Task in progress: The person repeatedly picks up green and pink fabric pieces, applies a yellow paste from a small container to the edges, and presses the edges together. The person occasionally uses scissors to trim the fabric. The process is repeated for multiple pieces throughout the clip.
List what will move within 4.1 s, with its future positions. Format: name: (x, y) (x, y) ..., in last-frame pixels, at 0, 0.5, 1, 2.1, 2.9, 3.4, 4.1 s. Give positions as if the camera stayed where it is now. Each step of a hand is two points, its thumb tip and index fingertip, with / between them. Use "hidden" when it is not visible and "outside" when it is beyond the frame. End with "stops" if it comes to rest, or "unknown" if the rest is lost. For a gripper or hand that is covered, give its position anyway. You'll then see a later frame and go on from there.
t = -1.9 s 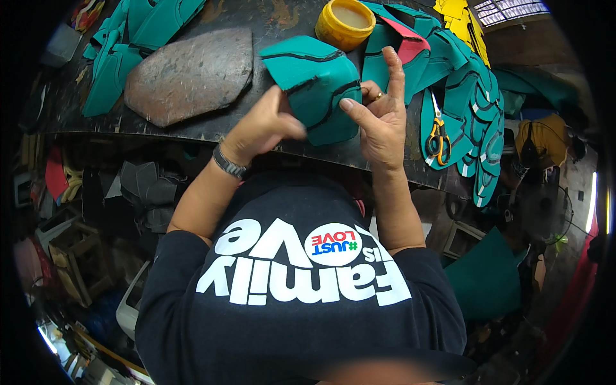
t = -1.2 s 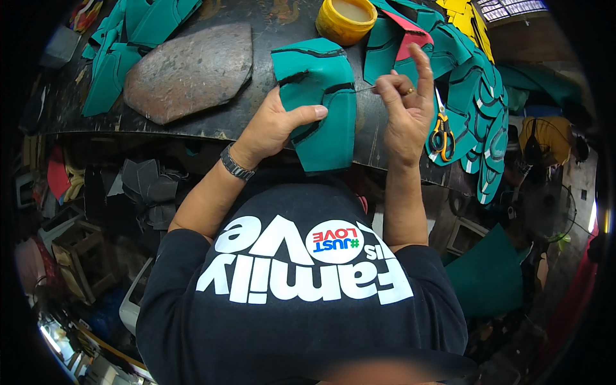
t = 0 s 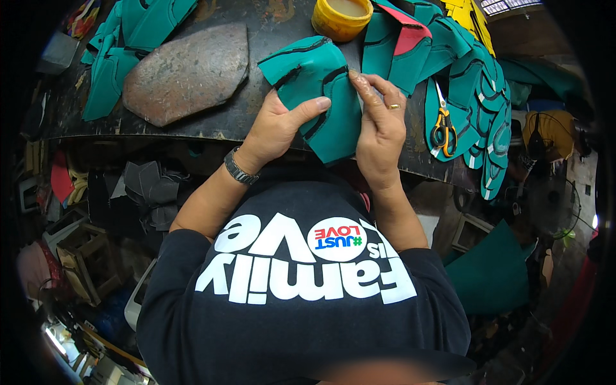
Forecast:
green fabric piece with black trim: (316, 92) (308, 82) (301, 83) (498, 44) (439, 35) stops
green fabric piece with black trim: hidden hidden hidden hidden hidden (148, 15) (274, 72)
left hand: (322, 102)/(326, 73) (318, 94)/(322, 72) (317, 98)/(320, 71) (385, 112)/(403, 61) (295, 85)/(307, 65) (181, 12)/(170, 0) (256, 69)/(271, 49)
right hand: (361, 105)/(350, 75) (365, 110)/(331, 93) (361, 98)/(323, 76) (457, 60)/(516, 79) (364, 15)/(364, 8) outside (340, 77)/(323, 6)

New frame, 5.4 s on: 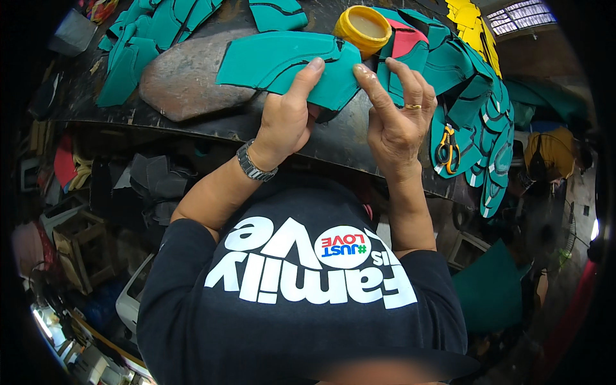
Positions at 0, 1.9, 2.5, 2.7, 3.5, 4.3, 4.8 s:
green fabric piece with black trim: (291, 67) (313, 68) (316, 67) (315, 70) (316, 70) (324, 59) (318, 61)
left hand: (315, 62)/(327, 53) (296, 61)/(322, 56) (303, 60)/(324, 55) (306, 64)/(323, 58) (342, 110)/(345, 79) (359, 96)/(355, 35) (348, 92)/(341, 23)
right hand: (378, 99)/(355, 72) (329, 115)/(327, 66) (323, 128)/(324, 78) (353, 154)/(344, 100) (374, 99)/(392, 43) (390, 84)/(435, 41) (432, 87)/(457, 55)

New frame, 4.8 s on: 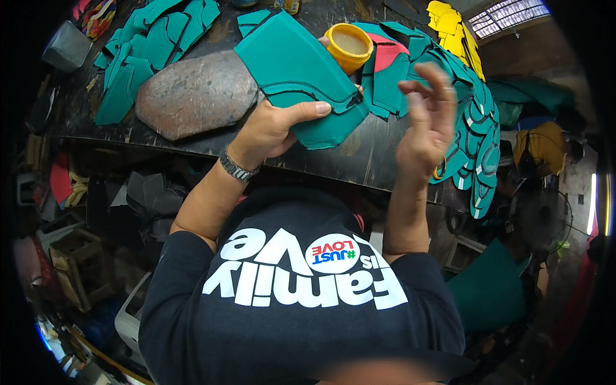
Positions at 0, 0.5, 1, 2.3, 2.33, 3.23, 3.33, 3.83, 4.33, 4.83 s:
green fabric piece with black trim: (303, 81) (297, 78) (296, 83) (323, 116) (323, 114) (330, 106) (330, 105) (327, 97) (356, 83) (437, 42)
left hand: (331, 108)/(324, 43) (328, 105)/(320, 44) (306, 75)/(316, 51) (317, 108)/(323, 87) (316, 107)/(322, 85) (317, 107)/(319, 83) (319, 108)/(322, 86) (321, 99)/(332, 89) (330, 113)/(334, 81) (333, 148)/(344, 111)
right hand: (410, 98)/(432, 65) (367, 106)/(358, 89) (367, 136)/(370, 103) (384, 92)/(401, 67) (389, 93)/(403, 69) (358, 112)/(345, 89) (355, 114)/(349, 87) (321, 129)/(338, 90) (318, 137)/(381, 69) (400, 57)/(461, 47)

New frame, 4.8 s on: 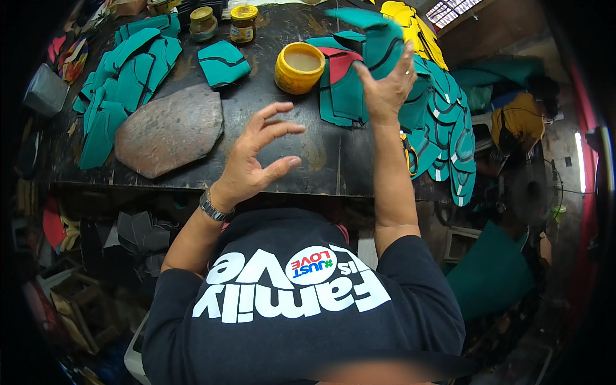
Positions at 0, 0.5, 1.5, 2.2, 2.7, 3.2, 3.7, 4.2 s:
green fabric piece with black trim: (377, 43) (350, 83) stops
green fabric piece with black trim: (223, 64) (223, 64) (216, 59) (234, 113) (236, 113) (244, 112) (261, 118) (264, 116)
left hand: (297, 165)/(302, 128) (220, 70)/(209, 64) (228, 65)/(224, 56) (263, 109)/(273, 101) (259, 105)/(272, 99) (256, 105)/(270, 98) stops
right hand: (353, 65)/(410, 41) (336, 87)/(349, 66) (322, 96)/(313, 74) (312, 123)/(296, 99) (305, 136)/(279, 125) (318, 119)/(289, 105) (270, 160)/(278, 110) (286, 156)/(281, 111)

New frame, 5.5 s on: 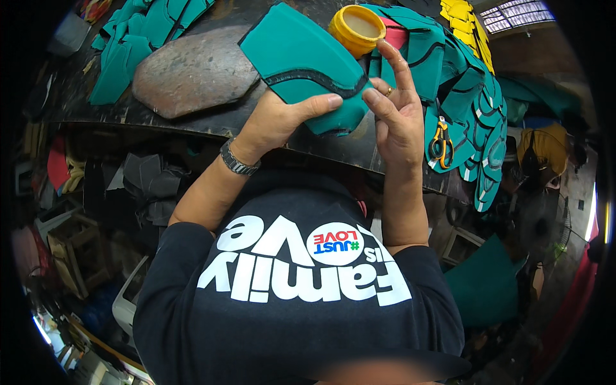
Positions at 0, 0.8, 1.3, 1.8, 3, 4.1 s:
green fabric piece with black trim: (308, 69) (312, 78) (309, 76) (309, 76) (317, 90) (316, 97)
left hand: (334, 101)/(335, 76) (336, 107)/(337, 58) (331, 106)/(331, 50) (332, 104)/(333, 52) (326, 120)/(325, 79) (321, 102)/(331, 80)
right hand: (360, 95)/(380, 44) (363, 89)/(374, 51) (381, 99)/(379, 78) (374, 104)/(356, 93) (348, 99)/(362, 50) (390, 94)/(398, 74)

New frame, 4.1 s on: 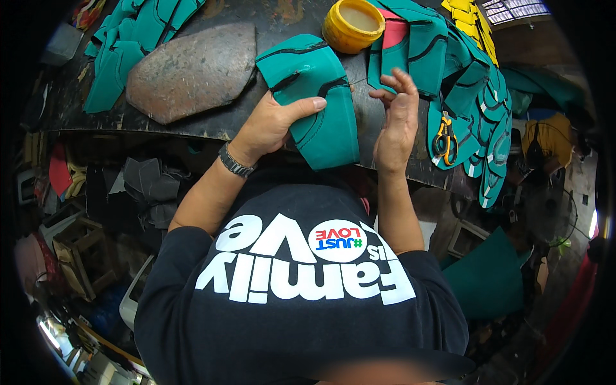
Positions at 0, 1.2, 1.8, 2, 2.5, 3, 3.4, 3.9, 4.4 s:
green fabric piece with black trim: (313, 96) (311, 85) (311, 76) (315, 77) (326, 77) (499, 28) (461, 33) (463, 48) (463, 48)
green fabric piece with black trim: hidden hidden hidden hidden hidden hidden hidden (154, 15) (168, 6)
left hand: (319, 102)/(329, 77) (317, 84)/(328, 70) (317, 79)/(328, 63) (319, 77)/(329, 62) (337, 114)/(329, 65) (348, 154)/(350, 68) (338, 160)/(354, 115) (205, 11)/outside (186, 18)/outside
right hand: (391, 91)/(399, 69) (364, 112)/(336, 86) (360, 111)/(324, 89) (369, 111)/(355, 80) (320, 127)/(379, 65) (477, 33)/(542, 47) (444, 32)/(481, 24) (341, 77)/(377, 34) (323, 76)/(346, 29)

